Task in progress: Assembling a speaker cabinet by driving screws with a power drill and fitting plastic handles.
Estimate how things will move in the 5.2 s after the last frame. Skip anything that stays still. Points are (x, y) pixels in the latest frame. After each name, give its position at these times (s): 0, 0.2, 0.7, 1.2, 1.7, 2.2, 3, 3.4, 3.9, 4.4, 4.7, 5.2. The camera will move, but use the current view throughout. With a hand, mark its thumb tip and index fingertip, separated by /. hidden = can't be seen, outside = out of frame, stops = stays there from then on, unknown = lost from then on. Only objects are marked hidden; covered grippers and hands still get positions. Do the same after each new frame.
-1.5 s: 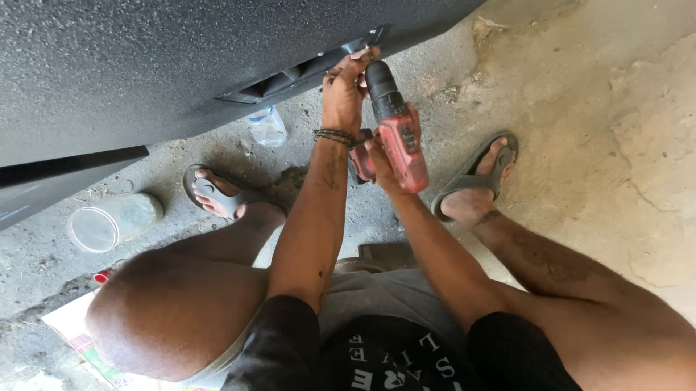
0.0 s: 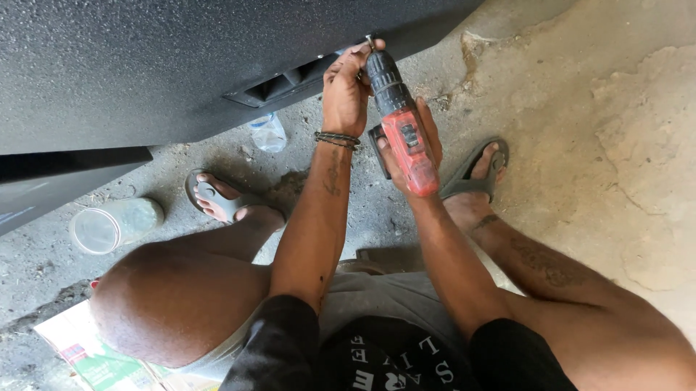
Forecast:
red cordless power drill: (405, 130) (405, 132) (395, 131) (408, 132) (408, 132) (418, 129) (388, 124) (384, 128) (392, 134) (385, 144) (395, 139) (574, 156)
bunch of small screws: (362, 75) (365, 76) (360, 67) (355, 57) (355, 56) (351, 51) hidden hidden hidden hidden (322, 71) (303, 112)
left hand: (363, 55)/(379, 45) (368, 50)/(381, 44) (366, 43)/(377, 41) (353, 31)/(372, 28) (344, 28)/(348, 37) (339, 22)/(348, 28) (338, 62)/(349, 45) (339, 60)/(349, 49) (343, 61)/(353, 47) (343, 56)/(354, 53) (324, 42)/(340, 47) (337, 120)/(342, 125)
right hand: (382, 141)/(418, 106) (383, 140)/(423, 106) (412, 119)/(407, 118) (394, 136)/(417, 116) (391, 138)/(414, 115) (397, 140)/(429, 108) (394, 127)/(404, 101) (376, 134)/(402, 111) (362, 148)/(381, 120) (403, 121)/(389, 131) (413, 127)/(389, 110) (524, 176)/(547, 147)

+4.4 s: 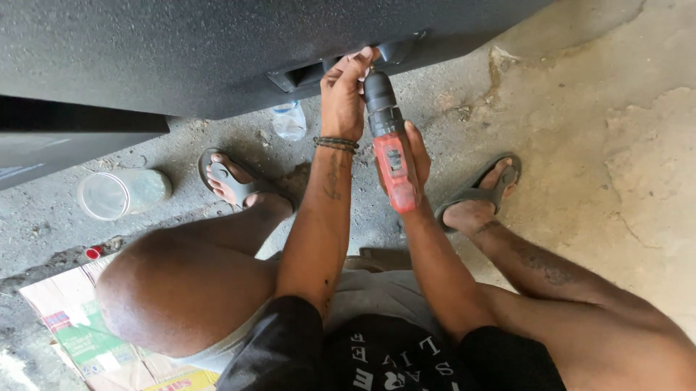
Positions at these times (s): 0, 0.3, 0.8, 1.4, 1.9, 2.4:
red cordless power drill: (390, 147) (405, 141) (569, 176) (578, 192) (560, 182) (563, 194)
black plastic recessed handle: (339, 61) (339, 61) (339, 61) (318, 58) (300, 55) (349, 96)
bunch of small screws: hidden (348, 66) (322, 102) (294, 141) stops
left hand: (363, 56)/(372, 54) (349, 38)/(363, 46) (337, 120)/(341, 125) (307, 116)/(312, 106) (330, 36)/(312, 33) (352, 88)/(348, 90)
right hand: (410, 127)/(396, 134) (424, 132)/(404, 112) (520, 190)/(546, 166) (534, 211)/(552, 183) (519, 202)/(541, 168) (526, 212)/(537, 184)

